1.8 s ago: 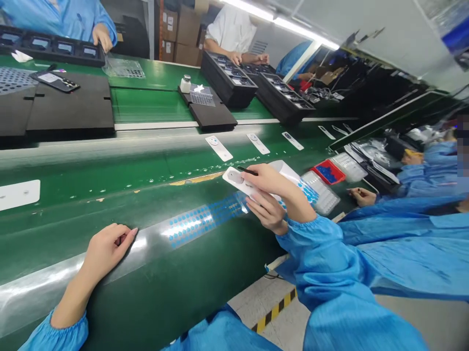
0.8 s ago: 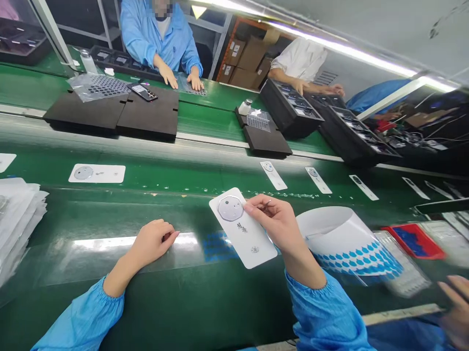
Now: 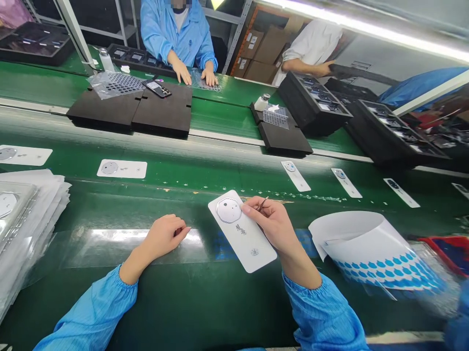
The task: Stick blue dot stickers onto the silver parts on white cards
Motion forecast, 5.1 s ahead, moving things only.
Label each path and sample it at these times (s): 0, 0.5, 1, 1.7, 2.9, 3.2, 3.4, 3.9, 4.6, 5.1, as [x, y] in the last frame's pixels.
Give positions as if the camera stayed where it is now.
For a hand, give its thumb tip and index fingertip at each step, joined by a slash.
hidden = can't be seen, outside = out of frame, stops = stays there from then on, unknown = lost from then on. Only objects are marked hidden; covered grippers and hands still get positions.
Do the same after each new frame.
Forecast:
white card with silver disc: [243, 231] [197, 258] stops
black tweezers: [262, 203] [235, 215] [238, 225] [226, 223] [221, 225] [225, 240] [234, 236] [222, 225] stops
left hand: [188, 229]/[181, 237] [196, 236]/[198, 224] [195, 251]/[198, 235] [198, 248]/[199, 233] [200, 249]/[199, 234] [197, 256]/[199, 232] stops
right hand: [241, 206]/[242, 214] [224, 217]/[218, 219] [227, 227]/[227, 232] [218, 224]/[218, 232] [210, 229]/[211, 235] [210, 241]/[209, 243] [217, 237]/[215, 235] [211, 227]/[211, 232] stops

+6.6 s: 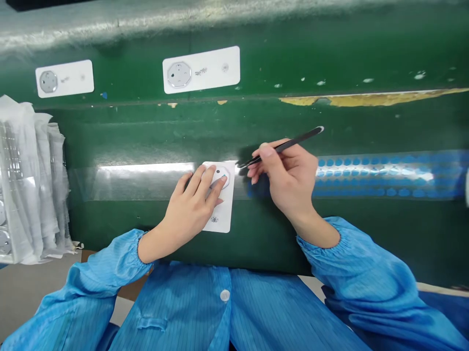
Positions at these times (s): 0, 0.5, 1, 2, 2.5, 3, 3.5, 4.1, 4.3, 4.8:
white card with silver disc: [218, 197] [216, 201] [191, 187] hidden hidden [189, 134] [253, 156] [259, 156] hidden hidden
white card with silver disc: [202, 70] [206, 76] [219, 122] hidden hidden hidden [154, 128] stops
black tweezers: [281, 147] [240, 46] [269, 105] [331, 149] [335, 155] [306, 151] hidden hidden hidden hidden
blue dot sticker: [221, 178] [221, 178] [221, 164] hidden hidden hidden hidden hidden hidden hidden
left hand: [216, 198]/[222, 181] [217, 197]/[212, 167] [183, 153]/[179, 136] unknown
right hand: [260, 149]/[255, 161] [221, 87]/[237, 56] [234, 118]/[239, 112] [263, 120]/[246, 156] [254, 134]/[248, 160] [265, 125]/[259, 158] unknown

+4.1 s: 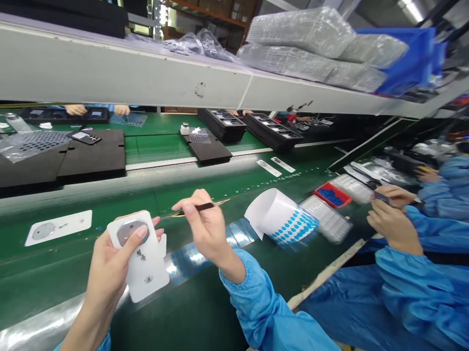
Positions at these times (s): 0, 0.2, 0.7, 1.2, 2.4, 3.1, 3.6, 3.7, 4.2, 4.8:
white card with silver disc: [139, 255] [152, 256] [155, 261] stops
black tweezers: [199, 208] [193, 209] [185, 217] [181, 220] [186, 244] [181, 252] [183, 237] [185, 238] [185, 240] [185, 242]
blue dot sticker: hidden [148, 228] [149, 235] [146, 237] [143, 236] [143, 236] [144, 236] [146, 235] [144, 237] [143, 238]
left hand: [154, 224]/[146, 217] [155, 230]/[149, 212] [154, 239]/[152, 215] [154, 239]/[153, 216] [149, 233]/[151, 224] [150, 230]/[146, 230] [151, 236]/[152, 226] stops
right hand: [186, 204]/[172, 209] [179, 211]/[173, 209] [167, 223]/[164, 225] [166, 225]/[164, 229] [164, 242]/[155, 237] [160, 242]/[147, 245] [163, 238]/[156, 234] [165, 239]/[158, 235] [165, 240]/[156, 238] [165, 242]/[156, 242]

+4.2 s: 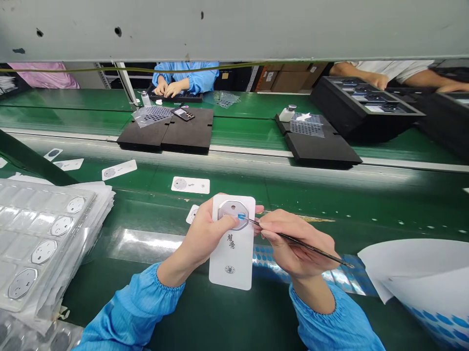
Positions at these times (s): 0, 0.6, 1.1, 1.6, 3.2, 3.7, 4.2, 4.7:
white card with silver disc: [232, 242] [232, 241] [231, 240] [230, 241] [200, 133] stops
white card with silver disc: [191, 185] [191, 185] [191, 185] [191, 185] [191, 185] [237, 175] [201, 278] [200, 275]
black tweezers: [300, 244] [302, 246] [299, 239] [310, 243] hidden hidden [304, 243] [239, 250]
blue dot sticker: [241, 216] [241, 217] [242, 217] [247, 219] hidden hidden [268, 231] [216, 255]
left hand: [245, 220]/[246, 209] [244, 220]/[246, 208] [246, 221]/[246, 209] [239, 219]/[250, 205] [221, 162]/[216, 153] [213, 193]/[213, 182] [213, 271]/[215, 258] [204, 274]/[206, 251]
right hand: [261, 229]/[264, 225] [263, 232]/[262, 228] [262, 226]/[265, 221] [272, 230]/[273, 226] unknown

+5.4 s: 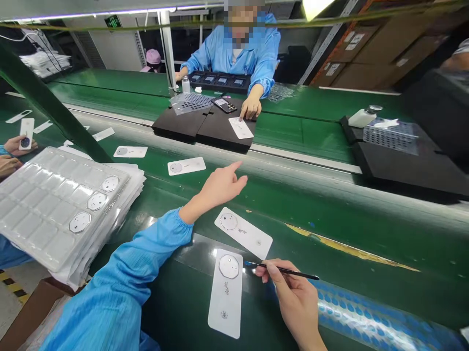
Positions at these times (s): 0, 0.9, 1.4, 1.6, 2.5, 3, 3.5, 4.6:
white card with silver disc: [226, 292] [228, 288] [228, 289] [229, 287] [230, 286] [230, 286] [231, 284] [236, 283]
black tweezers: [286, 271] [277, 270] [268, 263] [268, 264] [268, 264] [268, 264] [268, 265] [272, 295]
blue dot sticker: [248, 263] [241, 264] [237, 264] [237, 265] [237, 265] [237, 265] [239, 266] [241, 268]
left hand: [244, 182]/[243, 167] [237, 266]/[239, 264] [226, 271]/[229, 260] [227, 272]/[230, 260] [227, 270]/[230, 259] [226, 271]/[230, 259] [227, 271]/[234, 266] [238, 280]/[238, 259]
right hand: [268, 263]/[262, 268] [262, 264]/[257, 267] [250, 258]/[249, 266] [250, 258]/[249, 267] [250, 259]/[251, 266] [250, 259]/[250, 266] [250, 261]/[250, 266] [256, 280]/[252, 270]

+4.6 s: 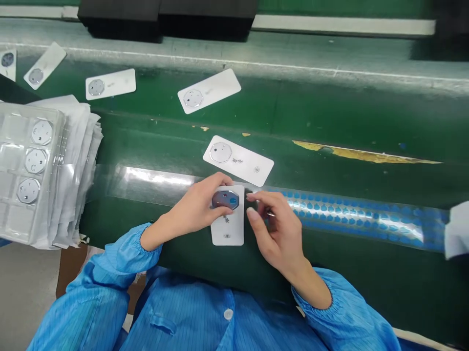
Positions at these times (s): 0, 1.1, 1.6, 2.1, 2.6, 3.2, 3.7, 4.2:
white card with silver disc: [228, 215] hidden [410, 92] stops
white card with silver disc: [210, 91] [220, 94] [224, 75] [233, 222] [229, 220] stops
black tweezers: [268, 220] hidden [400, 158] [300, 196] [299, 196] [274, 187] stops
blue dot sticker: [233, 201] hidden [425, 74] [425, 74] [425, 74] [425, 74] hidden hidden
left hand: [230, 212]/[230, 193] [222, 104]/[204, 90] [210, 65]/[197, 62] [237, 207]/[241, 191] [226, 216]/[233, 196] [227, 215]/[233, 195] [228, 215]/[234, 194] [226, 215]/[234, 205]

